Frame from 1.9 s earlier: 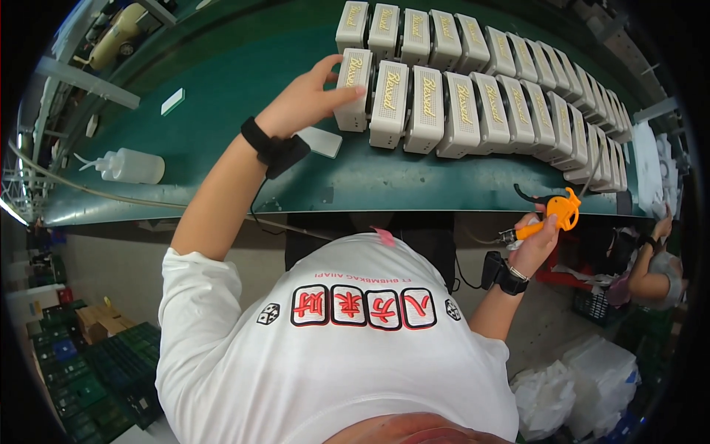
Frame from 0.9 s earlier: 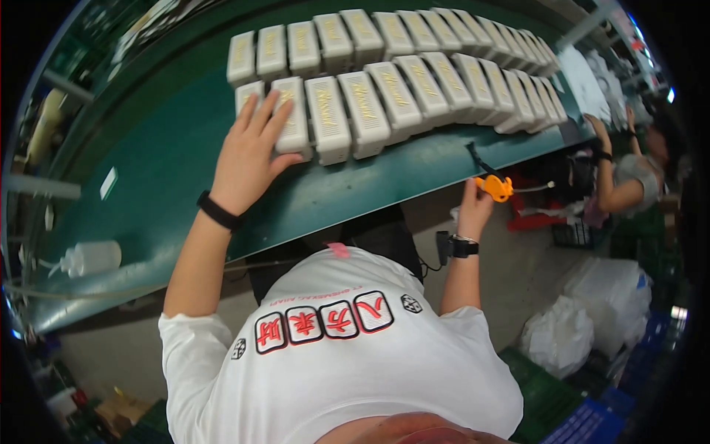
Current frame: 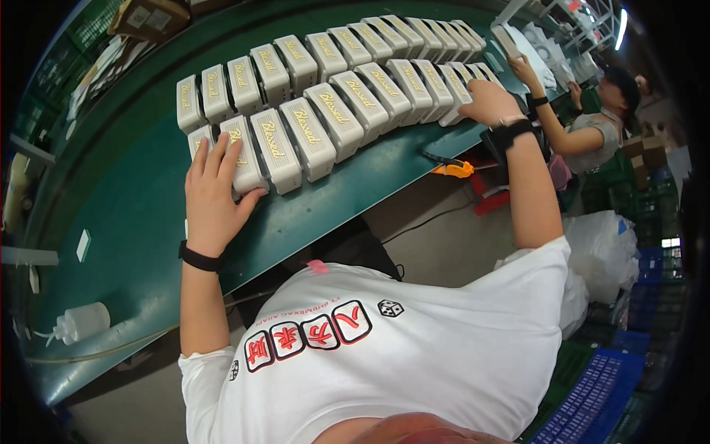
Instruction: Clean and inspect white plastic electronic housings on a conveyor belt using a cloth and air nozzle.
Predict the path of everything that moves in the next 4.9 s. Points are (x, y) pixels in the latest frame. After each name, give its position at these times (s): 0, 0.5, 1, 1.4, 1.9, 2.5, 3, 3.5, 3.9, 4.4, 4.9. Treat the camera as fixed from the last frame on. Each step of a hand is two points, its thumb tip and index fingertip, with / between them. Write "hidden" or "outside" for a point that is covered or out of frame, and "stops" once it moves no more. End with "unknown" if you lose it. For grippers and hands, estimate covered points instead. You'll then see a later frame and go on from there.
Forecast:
white cleaning cloth: hidden hidden hidden hidden hidden hidden hidden (415, 140) (413, 143) (430, 129) (402, 169)
white plastic housing: (202, 144) (202, 144) (202, 144) (202, 144) (202, 144) (202, 144) (202, 144) (213, 162) (225, 165) (283, 127) (286, 130)
white plastic housing: (241, 155) (241, 155) (241, 155) (241, 155) (241, 155) (241, 155) (241, 155) (244, 157) (255, 158) (315, 125) (316, 125)
white plastic housing: (275, 150) (275, 150) (275, 150) (275, 150) (275, 150) (275, 150) (275, 150) (277, 152) (287, 153) (347, 124) (349, 122)
white plastic housing: (308, 138) (308, 138) (308, 138) (308, 138) (308, 138) (308, 138) (308, 138) (308, 140) (319, 139) (375, 116) (377, 112)
white plastic housing: (335, 120) (335, 120) (335, 120) (335, 120) (335, 120) (335, 120) (335, 120) (335, 120) (344, 119) (396, 102) (397, 98)
white plastic housing: (361, 105) (361, 105) (361, 105) (361, 105) (361, 105) (361, 105) (361, 105) (360, 106) (367, 105) (415, 91) (417, 90)
white plastic housing: (385, 93) (385, 93) (385, 93) (385, 93) (385, 93) (385, 93) (385, 93) (384, 95) (393, 99) (440, 88) (439, 89)
white plastic housing: (410, 90) (410, 90) (410, 90) (410, 90) (410, 90) (412, 90) (441, 82) (451, 83) stops
white plastic housing: (434, 89) (434, 89) (434, 89) (434, 89) (430, 87) (433, 80) (459, 73) (471, 84) stops
white plastic housing: (455, 93) (453, 92) (461, 89) (465, 80) (481, 77) stops
right hand: (462, 106)/(471, 91) (456, 96)/(470, 88) (469, 91)/(485, 89) (477, 84)/(489, 80) (416, 85)/(434, 84) (415, 91)/(439, 92) (446, 75)/(468, 75) (384, 103)/(396, 97) (393, 103)/(399, 97) (435, 96)/(460, 96) (381, 147)/(411, 134)

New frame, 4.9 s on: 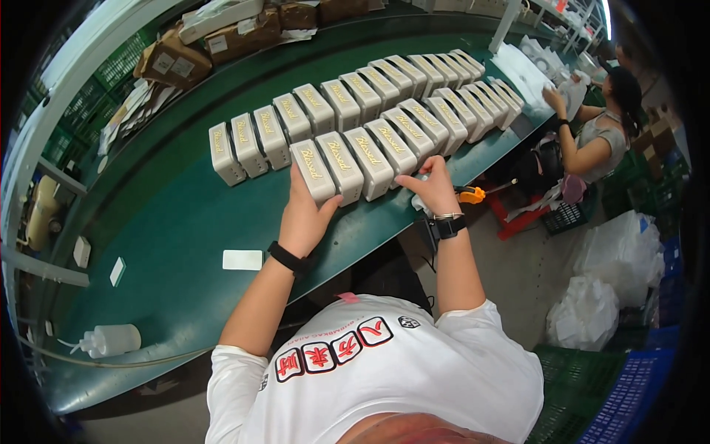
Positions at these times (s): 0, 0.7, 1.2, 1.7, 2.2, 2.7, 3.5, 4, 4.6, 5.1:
white cleaning cloth: (420, 202) (421, 213) (395, 227) (395, 237) (344, 240) (319, 230) (297, 256) (337, 247) (341, 247) (440, 249)
white and green sponge block: (242, 260) (242, 260) (242, 260) (240, 261) (177, 223) (144, 260) stops
white plastic housing: (81, 251) (81, 251) (81, 251) (81, 251) (81, 251) (81, 251) (81, 251) (81, 251) (129, 183) (142, 171)
left hand: (339, 202)/(297, 161) (285, 207)/(259, 177) (243, 187)/(228, 154) (237, 257)/(233, 218) (190, 239)/(173, 218) (230, 246)/(216, 224) (267, 254)/(262, 244) (187, 188)/(193, 185) (129, 159)/(132, 151) (127, 179)/(135, 175)
right hand: (400, 183)/(426, 168) (411, 186)/(422, 181) (387, 209)/(396, 209) (387, 225)/(392, 213) (360, 244)/(355, 229) (324, 224)/(322, 210) (303, 257)/(296, 249) (342, 248)/(331, 246) (337, 238)/(329, 241) (440, 224)/(441, 219)

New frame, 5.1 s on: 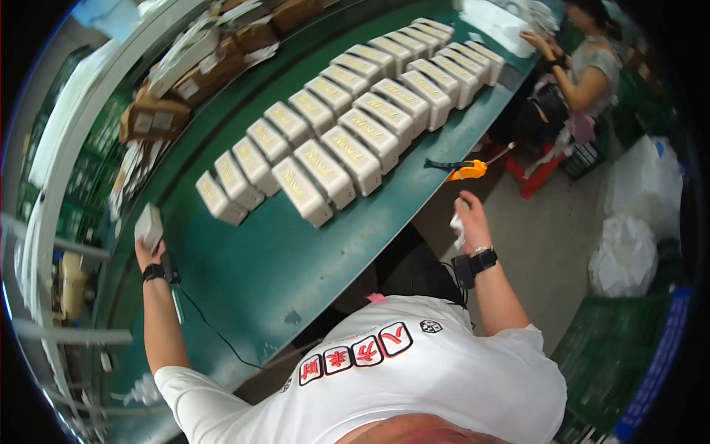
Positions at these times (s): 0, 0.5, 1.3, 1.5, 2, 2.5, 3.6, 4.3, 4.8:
orange air blow gun: (470, 170) (490, 168) (332, 364) (329, 364) (324, 363) (333, 374) (467, 241) (406, 240) (420, 198)
white cleaning cloth: (457, 230) (469, 198) hidden hidden hidden hidden (460, 267) (418, 275) (425, 237)
white plastic housing: (149, 226) (219, 353) (270, 425) (272, 427) (296, 428) (279, 437) (277, 216) (279, 208) (279, 208)
translucent air hose: hidden (289, 396) (237, 361) (236, 361) (247, 357) (248, 354) (236, 388) (221, 373) (310, 361)
left hand: (137, 237)/(144, 230) (199, 371)/(201, 340) (267, 438)/(259, 430) (273, 437)/(260, 432) (299, 438)/(279, 426) outside/(281, 435) (270, 228)/(283, 209) (269, 243)/(288, 239) (221, 355)/(217, 347)
right hand: (451, 204)/(451, 198) (478, 170)/(475, 163) (352, 346)/(347, 337) (347, 346)/(343, 337) (345, 351)/(340, 337) (349, 358)/(343, 348) (448, 235)/(448, 231) (392, 256)/(380, 236) (402, 219)/(392, 206)

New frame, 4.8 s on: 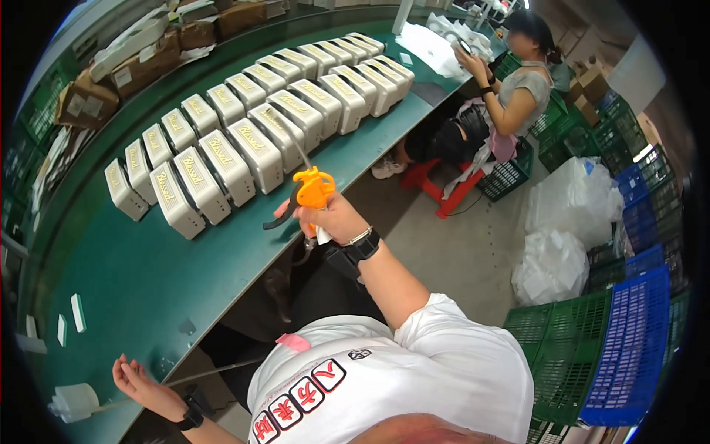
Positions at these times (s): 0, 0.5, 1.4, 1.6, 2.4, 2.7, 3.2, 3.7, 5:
orange air blow gun: (313, 188) (291, 216) (295, 220) (296, 220) (309, 209) (305, 205) (309, 204) (328, 209) (283, 231)
white cleaning cloth: (323, 235) (312, 249) (311, 252) (312, 252) (317, 247) (315, 244) (319, 243) (324, 246) (301, 264)
white plastic housing: hidden (29, 308) (29, 308) (29, 308) (29, 308) (29, 308) (29, 308) (46, 274) (58, 264)
translucent air hose: (205, 374) (211, 368) (207, 365) (208, 366) (120, 422) (119, 411) (78, 415) hidden (78, 413)
left hand: (121, 367)/(119, 358) (119, 367)/(112, 367) (134, 353)/(124, 351) unknown
right hand: (296, 215)/(287, 202) (280, 236)/(273, 222) (282, 240)/(274, 224) (283, 240)/(275, 224) (293, 232)/(284, 215) (291, 228)/(283, 213) (295, 225)/(288, 210) (306, 224)/(303, 213) (276, 254)/(270, 234)

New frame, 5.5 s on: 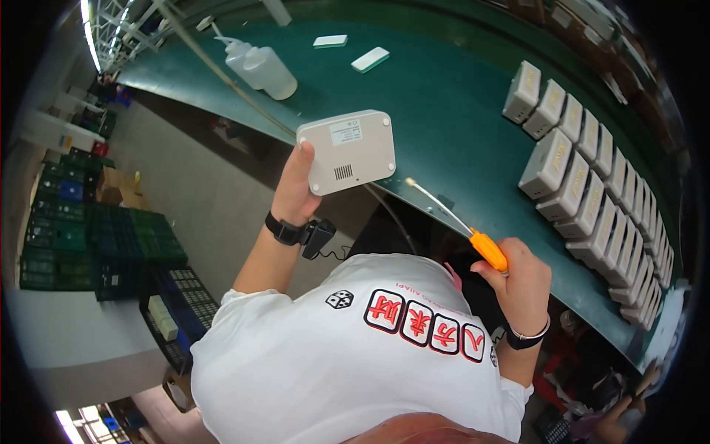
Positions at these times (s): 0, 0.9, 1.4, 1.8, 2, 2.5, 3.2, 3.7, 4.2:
orange air blow gun: (488, 250) (456, 232) (414, 246) (452, 246) (559, 246) (573, 319) (583, 295) (575, 288) (579, 297)
white cleaning cloth: hidden hidden hidden hidden (531, 279) (539, 336) (550, 310) (545, 306) (551, 308)
white plastic housing: (346, 151) (277, 211) (251, 196) (271, 181) (390, 150) (517, 141) (517, 142) (524, 147) (524, 147)
translucent air hose: (261, 111) (316, 136) (328, 147) (321, 144) (282, 108) (285, 109) (282, 108) (276, 102) (287, 104)
left hand: (302, 141)/(332, 129) (260, 194)/(283, 180) (234, 210)/(252, 193) (240, 196)/(265, 176) (342, 148)/(385, 146) (500, 143)/(518, 151) (495, 152)/(509, 170) (494, 155)/(500, 177) (396, 137)/(401, 138)
right hand: (470, 272)/(496, 254) (440, 261)/(471, 240) (408, 270)/(436, 249) (445, 270)/(458, 254) (545, 265)/(527, 254) (571, 322)/(557, 310) (582, 297)/(564, 288) (573, 289)/(557, 285) (571, 287)/(568, 284)

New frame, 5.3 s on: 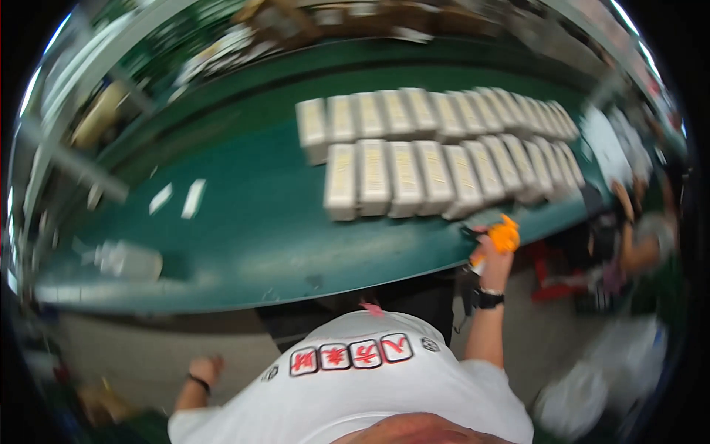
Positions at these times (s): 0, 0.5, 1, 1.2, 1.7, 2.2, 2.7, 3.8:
orange air blow gun: (503, 235) (504, 243) (504, 259) (511, 260) (474, 271) (464, 281) (460, 282) (457, 283)
white cleaning cloth: (477, 268) (476, 271) (472, 279) (479, 280) (449, 289) (441, 283) (434, 281) hidden
translucent air hose: hidden (189, 326) (169, 317) (155, 337) hidden hidden hidden hidden
left hand: (220, 362)/(216, 364) (170, 338)/(167, 341) (222, 317)/(215, 309) (194, 314)/(189, 313) (257, 323)/(254, 313) (210, 276)/(196, 266) (224, 269)/(213, 257) (237, 266)/(226, 255)
right hand: (485, 238)/(483, 233) (489, 242)/(484, 243) (489, 252)/(487, 248) (492, 254)/(493, 249) (454, 264)/(464, 252) (446, 269)/(455, 252) (439, 268)/(454, 251) (434, 275)/(455, 252)

